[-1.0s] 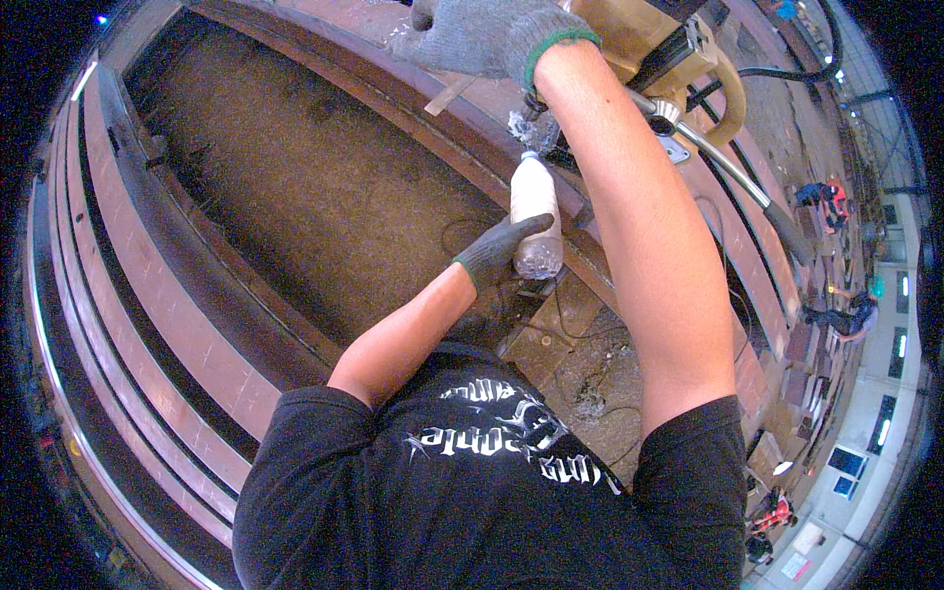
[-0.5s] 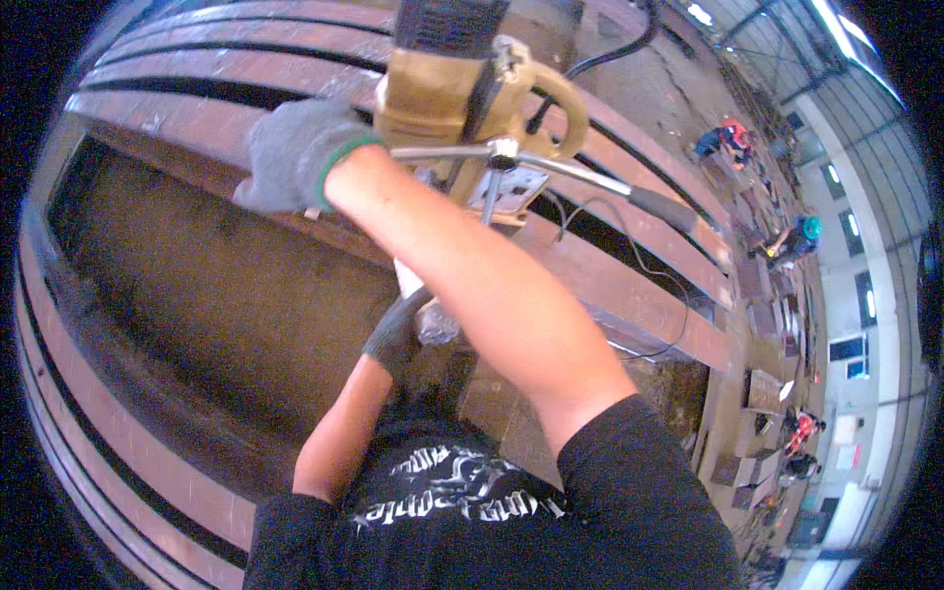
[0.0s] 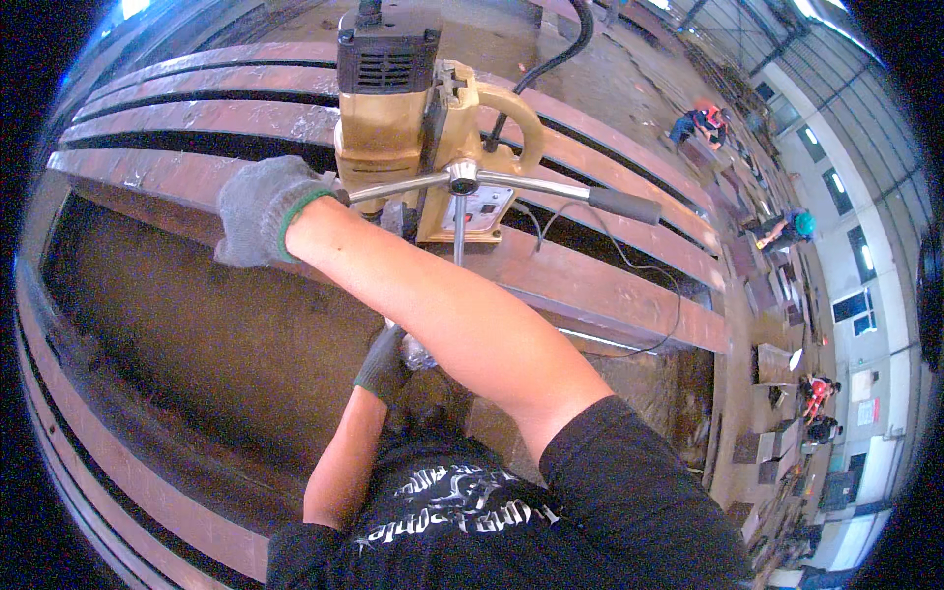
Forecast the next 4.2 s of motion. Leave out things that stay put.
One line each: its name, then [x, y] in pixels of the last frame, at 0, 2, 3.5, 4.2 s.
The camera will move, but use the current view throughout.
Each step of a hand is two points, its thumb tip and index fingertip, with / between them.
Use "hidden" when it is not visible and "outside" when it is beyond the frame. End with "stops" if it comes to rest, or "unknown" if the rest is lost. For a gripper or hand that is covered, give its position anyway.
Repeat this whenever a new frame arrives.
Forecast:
plastic bottle of white coolant: [415, 345] [409, 353] [414, 316] [410, 318]

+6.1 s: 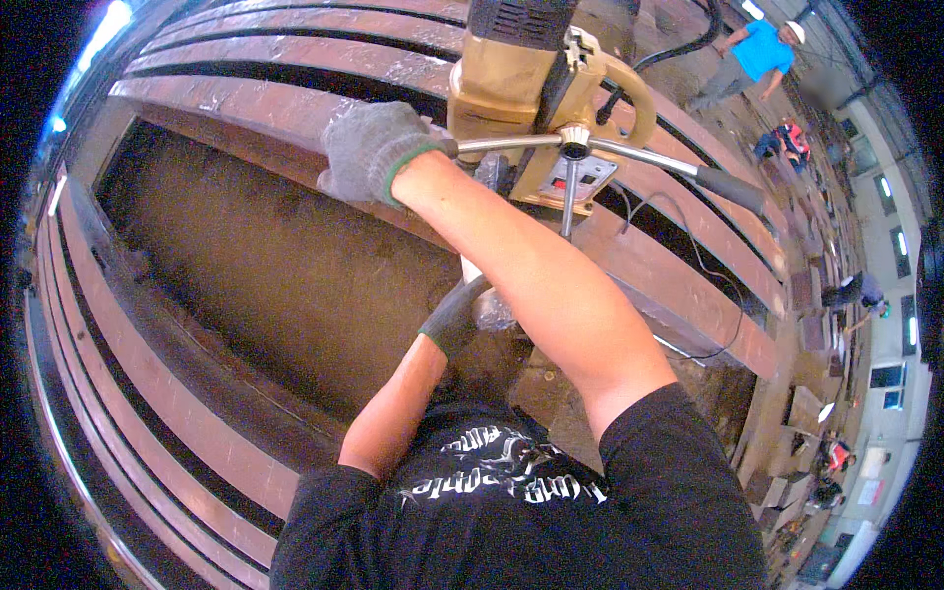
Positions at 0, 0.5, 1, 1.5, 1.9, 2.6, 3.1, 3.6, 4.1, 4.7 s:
plastic bottle of white coolant: [485, 296] [490, 268] [493, 267] [482, 294] [468, 321] [474, 234] [474, 241] [464, 258] [457, 257] hidden
three-spoke drill feed handle: [574, 142] [571, 142] [570, 141] [567, 139] [570, 138] [559, 139] [556, 139] [541, 134] [528, 130] [516, 124]
left hand: [492, 270]/[502, 267] [502, 269]/[510, 264] [506, 272]/[515, 265] [492, 271]/[497, 263] [476, 277]/[489, 271] [474, 240]/[487, 236] [474, 241]/[487, 237] [436, 289]/[448, 286] [435, 295]/[447, 292] unknown
right hand: [329, 177]/[352, 150] [325, 170]/[345, 146] [324, 168]/[344, 144] [318, 182]/[343, 155] [326, 174]/[344, 158] [321, 171]/[328, 163] [320, 170]/[326, 165] [308, 166]/[311, 165] [302, 165]/[306, 162] [298, 165]/[303, 161]

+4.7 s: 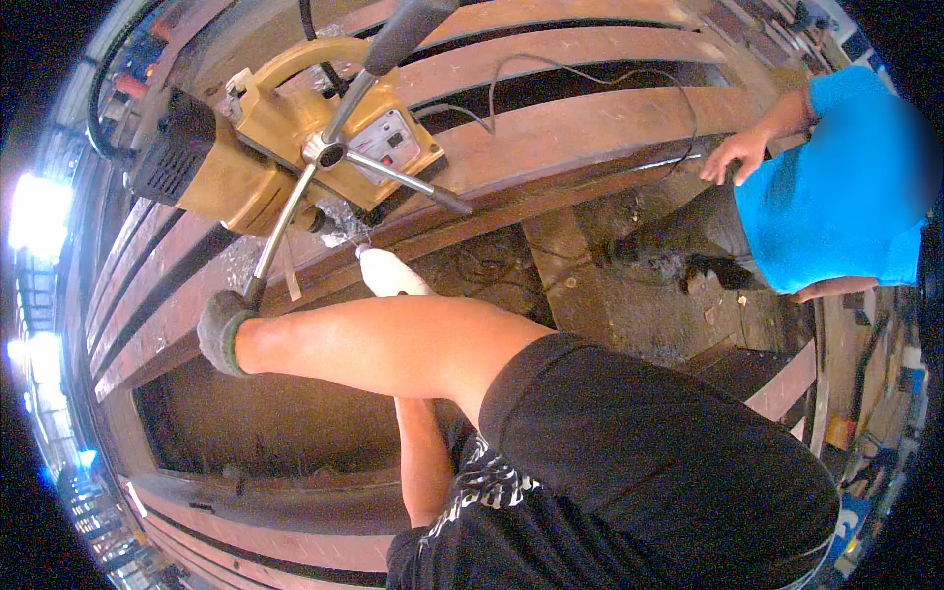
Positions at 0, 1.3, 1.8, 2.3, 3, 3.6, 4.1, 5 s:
plastic bottle of white coolant: hidden hidden hidden hidden [382, 335] [362, 351] [376, 349] [365, 357]
three-spoke drill feed handle: [325, 149] [340, 139] [344, 137] [348, 137] [348, 134] [378, 112] [379, 111] [370, 118]
right hand: [223, 349]/[226, 341] [232, 344]/[238, 336] [242, 337]/[245, 328] [238, 358]/[243, 338] outside [521, 61]/[521, 67] [453, 124]/[453, 118] [427, 150]/[416, 142]

